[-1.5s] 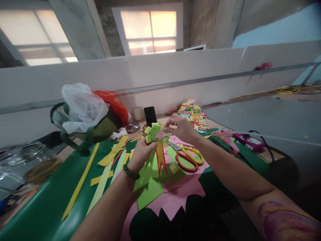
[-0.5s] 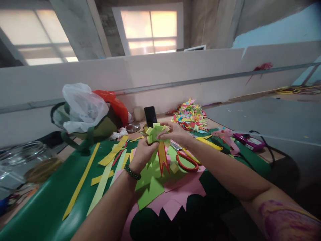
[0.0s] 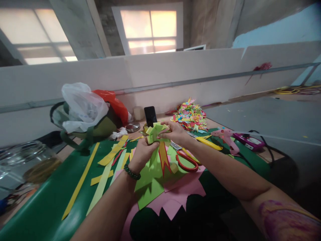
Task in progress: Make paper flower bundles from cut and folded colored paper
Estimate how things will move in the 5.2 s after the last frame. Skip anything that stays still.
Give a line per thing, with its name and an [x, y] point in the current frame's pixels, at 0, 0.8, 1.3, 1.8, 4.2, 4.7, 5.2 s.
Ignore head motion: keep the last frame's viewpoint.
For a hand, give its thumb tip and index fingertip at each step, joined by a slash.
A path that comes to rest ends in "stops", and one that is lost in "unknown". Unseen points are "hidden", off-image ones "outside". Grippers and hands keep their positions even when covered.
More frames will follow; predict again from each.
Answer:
green paper flower with red and yellow tails: [156, 135] [156, 135] [156, 135] [155, 134] [143, 133] [141, 136] [148, 137]
pink hot glue gun: [226, 137] [226, 137] [226, 137] [226, 137] [226, 137] [229, 135] [211, 138]
left hand: [161, 143]/[162, 142] [161, 143]/[162, 141] [161, 144]/[162, 142] [160, 143]/[161, 139] [147, 138]/[145, 136] [147, 140]/[146, 138] [152, 144]/[151, 140]
right hand: [157, 137]/[159, 125] [162, 127]/[165, 129] [160, 136]/[160, 123] [159, 137]/[158, 124] [237, 142]/[245, 147] [226, 141]/[234, 146] unknown

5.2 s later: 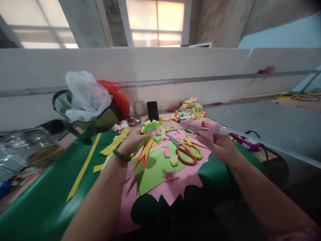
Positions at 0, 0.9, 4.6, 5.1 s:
green paper flower with red and yellow tails: [151, 130] [153, 133] [120, 118] [124, 119]
pink hot glue gun: [213, 133] [174, 137] [221, 132] [221, 132]
left hand: [155, 136]/[153, 133] [159, 141]/[158, 141] [120, 121]/[121, 121] unknown

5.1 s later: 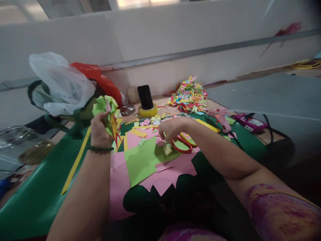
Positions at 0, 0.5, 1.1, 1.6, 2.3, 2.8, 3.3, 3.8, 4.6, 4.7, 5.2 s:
green paper flower with red and yellow tails: [103, 110] [108, 111] [111, 112] [113, 111] [118, 112] [122, 117] [139, 139] [140, 144] stops
short yellow paper strip: hidden hidden hidden hidden [146, 128] [154, 109] [153, 95] [129, 114] [142, 111] [143, 111] [145, 113]
right hand: [168, 142]/[164, 142] [172, 121]/[165, 121] [165, 127]/[163, 124] [154, 129]/[150, 129] [154, 126]/[155, 127] [161, 105]/[161, 108] [165, 96]/[164, 96] [146, 122]/[143, 125] [141, 126]/[149, 125] [140, 126]/[149, 125] [145, 127]/[147, 115]

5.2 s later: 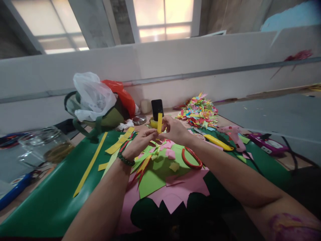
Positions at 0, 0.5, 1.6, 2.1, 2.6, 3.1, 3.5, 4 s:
scissors with red and yellow handles: [191, 155] [191, 155] [188, 148] [224, 138] [205, 150] [198, 158] [197, 155] [190, 151]
short yellow paper strip: [160, 124] [161, 124] [162, 128] [161, 126] [162, 125] [172, 129] [164, 135] [167, 140]
left hand: [163, 132]/[160, 139] [163, 131]/[160, 137] [160, 134]/[156, 137] [160, 133]/[156, 136] [161, 132]/[158, 135] [169, 140]/[166, 141] [170, 140]/[166, 142] [170, 146]/[167, 138]
right hand: [158, 137]/[161, 126] [158, 130]/[158, 120] [195, 157]/[192, 147] [219, 147]/[212, 135] [211, 166]/[194, 151] [194, 169]/[186, 149] [190, 161]/[192, 159] [190, 152]/[190, 147]

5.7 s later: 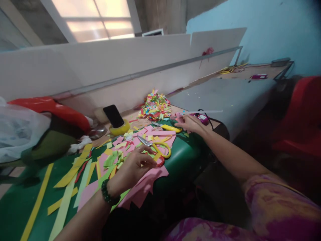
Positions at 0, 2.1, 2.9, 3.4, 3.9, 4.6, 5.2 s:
pink hot glue gun: [181, 118] hidden [178, 120] [173, 124] stops
short yellow paper strip: [156, 157] [146, 175] [132, 157] [123, 151] [121, 146] [118, 150] [117, 151]
left hand: [156, 164]/[157, 168] [139, 181]/[146, 186] [130, 161]/[132, 161] [120, 156]/[124, 157] [119, 153]/[123, 151] [119, 151]/[115, 146] [119, 151]/[118, 153]

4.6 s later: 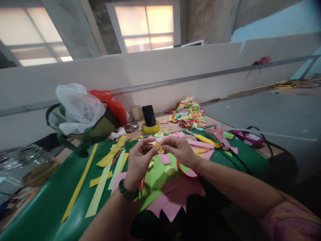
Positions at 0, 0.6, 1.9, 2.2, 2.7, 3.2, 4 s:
short yellow paper strip: [159, 147] [158, 147] [160, 146] [158, 149] [158, 149] [159, 146] [149, 152]
left hand: [162, 147]/[156, 142] [161, 148]/[158, 149] [162, 148]/[159, 150] [159, 146]/[155, 149] [158, 146]/[154, 147] [156, 145]/[155, 145] [149, 147]/[150, 140]
right hand: [159, 147]/[159, 146] [159, 149]/[160, 148] [158, 153]/[160, 144] [158, 156]/[159, 141] [160, 154]/[157, 141] [161, 150]/[161, 141] [164, 142]/[166, 137]

